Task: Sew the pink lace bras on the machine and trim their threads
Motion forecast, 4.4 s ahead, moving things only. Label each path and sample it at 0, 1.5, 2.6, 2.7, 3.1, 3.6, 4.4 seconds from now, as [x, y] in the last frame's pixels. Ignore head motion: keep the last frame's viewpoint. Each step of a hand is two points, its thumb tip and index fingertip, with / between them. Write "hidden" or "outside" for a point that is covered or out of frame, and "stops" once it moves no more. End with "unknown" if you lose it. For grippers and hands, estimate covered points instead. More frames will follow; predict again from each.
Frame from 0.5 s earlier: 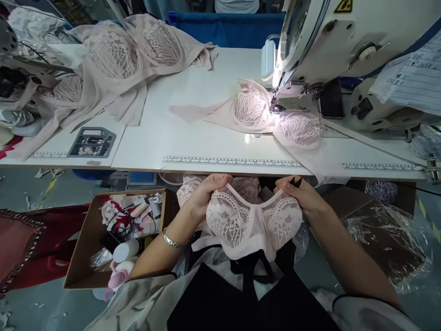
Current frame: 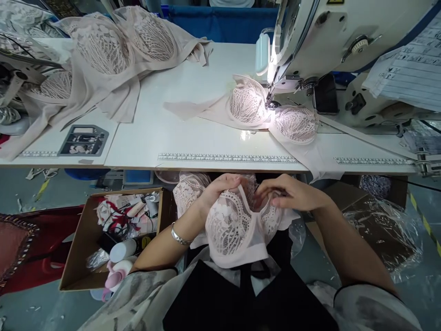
pink lace bra: [245, 225] [261, 214] [269, 214] [279, 221] [278, 216] [278, 213] [283, 215]
black thread snips: hidden [321, 217] [354, 198] [358, 200] [315, 205] [319, 199] [322, 196]
left hand: [247, 178]/[226, 189] [247, 191]/[241, 190] [244, 198]/[240, 194] [260, 220]/[259, 199] [285, 204]/[275, 209] [285, 202]/[276, 208] [298, 201]/[290, 201]
right hand: [266, 209]/[260, 207] [302, 222]/[299, 228] [322, 204]/[327, 211] [316, 210]/[324, 216] [284, 209]/[293, 198] [296, 206]/[296, 202] [296, 195]/[306, 192]

